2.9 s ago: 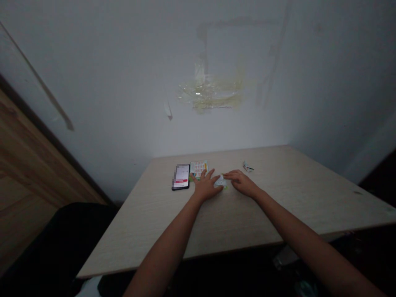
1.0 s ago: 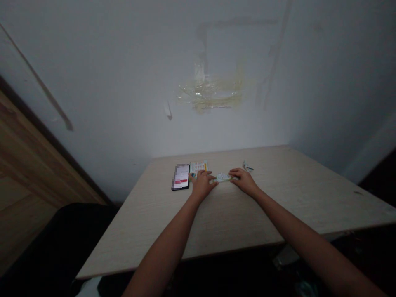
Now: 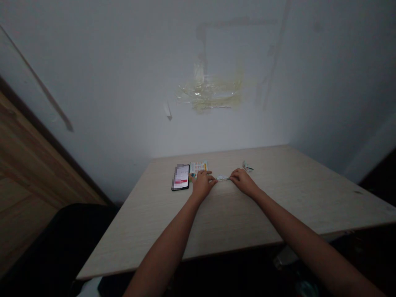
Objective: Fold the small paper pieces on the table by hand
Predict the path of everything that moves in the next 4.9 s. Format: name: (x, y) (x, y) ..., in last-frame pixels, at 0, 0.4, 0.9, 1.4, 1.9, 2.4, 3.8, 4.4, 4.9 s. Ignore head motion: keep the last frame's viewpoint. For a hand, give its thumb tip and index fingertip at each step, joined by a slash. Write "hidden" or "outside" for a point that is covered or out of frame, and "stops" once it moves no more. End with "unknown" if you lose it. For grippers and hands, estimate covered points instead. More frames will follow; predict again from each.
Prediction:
left hand: (217, 180)/(216, 181) (216, 180)/(216, 181) (216, 180)/(216, 181) (216, 181)/(218, 177) (221, 184)/(223, 182) (223, 186)/(224, 184) stops

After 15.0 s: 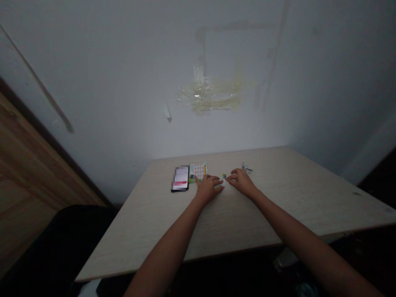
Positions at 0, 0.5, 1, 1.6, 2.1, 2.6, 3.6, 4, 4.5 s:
left hand: (224, 187)/(224, 182) (224, 187)/(224, 183) (222, 186)/(225, 182) (222, 187)/(224, 182) (222, 186)/(224, 183) (220, 185)/(219, 180) (218, 185)/(215, 181) (220, 184)/(217, 183) (221, 178)/(220, 171)
right hand: (228, 180)/(226, 179) (228, 176)/(226, 174) (226, 179)/(227, 180) (226, 184)/(227, 179) (225, 190)/(226, 179) (228, 190)/(224, 181) (228, 190)/(224, 179) (226, 182)/(224, 180) (229, 177)/(228, 178)

